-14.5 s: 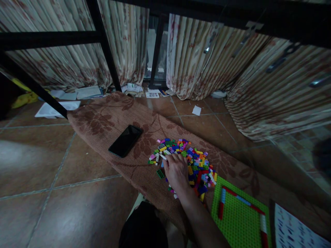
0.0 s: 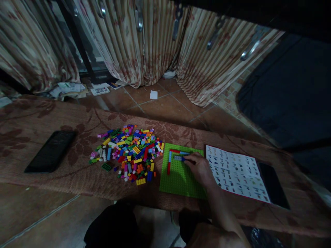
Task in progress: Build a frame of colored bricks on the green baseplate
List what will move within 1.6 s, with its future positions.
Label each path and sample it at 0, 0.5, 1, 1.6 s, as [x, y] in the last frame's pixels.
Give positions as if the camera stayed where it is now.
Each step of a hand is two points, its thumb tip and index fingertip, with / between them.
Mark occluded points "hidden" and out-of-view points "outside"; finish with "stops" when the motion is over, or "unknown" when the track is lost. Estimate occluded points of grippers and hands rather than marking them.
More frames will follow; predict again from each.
right hand: [185, 160]/[182, 158] [191, 158]/[188, 155] [213, 162]/[211, 160] [217, 164]/[216, 158]

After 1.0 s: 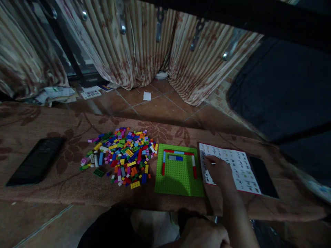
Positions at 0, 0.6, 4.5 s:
left hand: outside/[228, 246] [209, 224]/[208, 212] unknown
right hand: [206, 160]/[205, 158] [211, 162]/[210, 156] [122, 170]/[122, 169]

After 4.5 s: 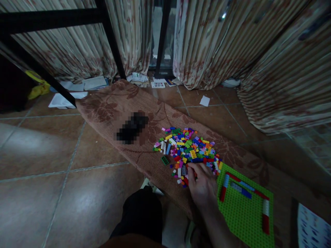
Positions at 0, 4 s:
right hand: [188, 168]/[186, 167] [233, 207]/[226, 211]

